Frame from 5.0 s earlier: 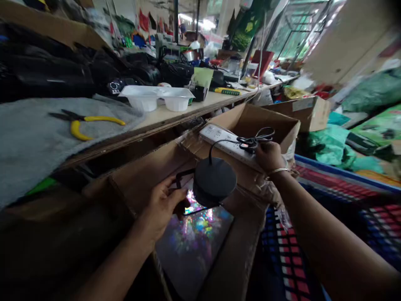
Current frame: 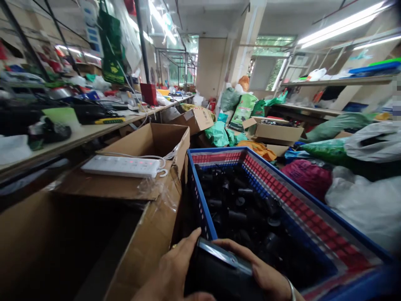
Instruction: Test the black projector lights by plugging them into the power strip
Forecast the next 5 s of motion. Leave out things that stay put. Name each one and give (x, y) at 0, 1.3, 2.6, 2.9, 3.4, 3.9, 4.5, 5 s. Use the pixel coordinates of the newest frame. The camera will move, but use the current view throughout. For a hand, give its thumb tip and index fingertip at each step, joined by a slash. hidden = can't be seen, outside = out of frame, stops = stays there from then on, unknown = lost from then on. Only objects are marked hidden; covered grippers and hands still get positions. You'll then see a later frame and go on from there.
black projector light with cord: (221, 273) (128, 234) (94, 211) (88, 210) (81, 207) (85, 207) stops
right hand: (258, 281)/(219, 244) (201, 256)/(198, 259) (135, 158)/(131, 157) (132, 159)/(131, 158) stops

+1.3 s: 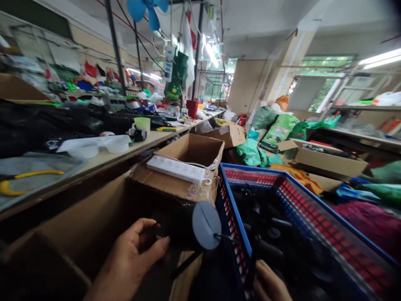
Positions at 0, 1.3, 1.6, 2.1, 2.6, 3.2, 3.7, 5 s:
black projector light with cord: (191, 227) (159, 201) (155, 198) (151, 195) (153, 195) stops
left hand: (172, 235)/(162, 229) (138, 209)/(136, 208) (139, 208)/(137, 205) (134, 209)/(130, 205) stops
right hand: (250, 274)/(243, 275) (187, 164)/(183, 162) stops

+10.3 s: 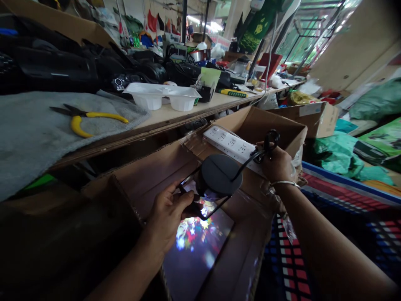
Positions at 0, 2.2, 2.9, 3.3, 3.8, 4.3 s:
left hand: (198, 192)/(192, 181) outside unknown

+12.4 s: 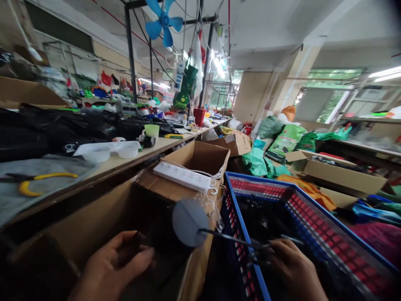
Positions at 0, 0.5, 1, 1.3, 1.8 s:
black projector light with cord: (179, 227) (157, 213) (156, 206) stops
right hand: (266, 249)/(263, 248) (197, 171)/(193, 172) (191, 175)/(189, 175) stops

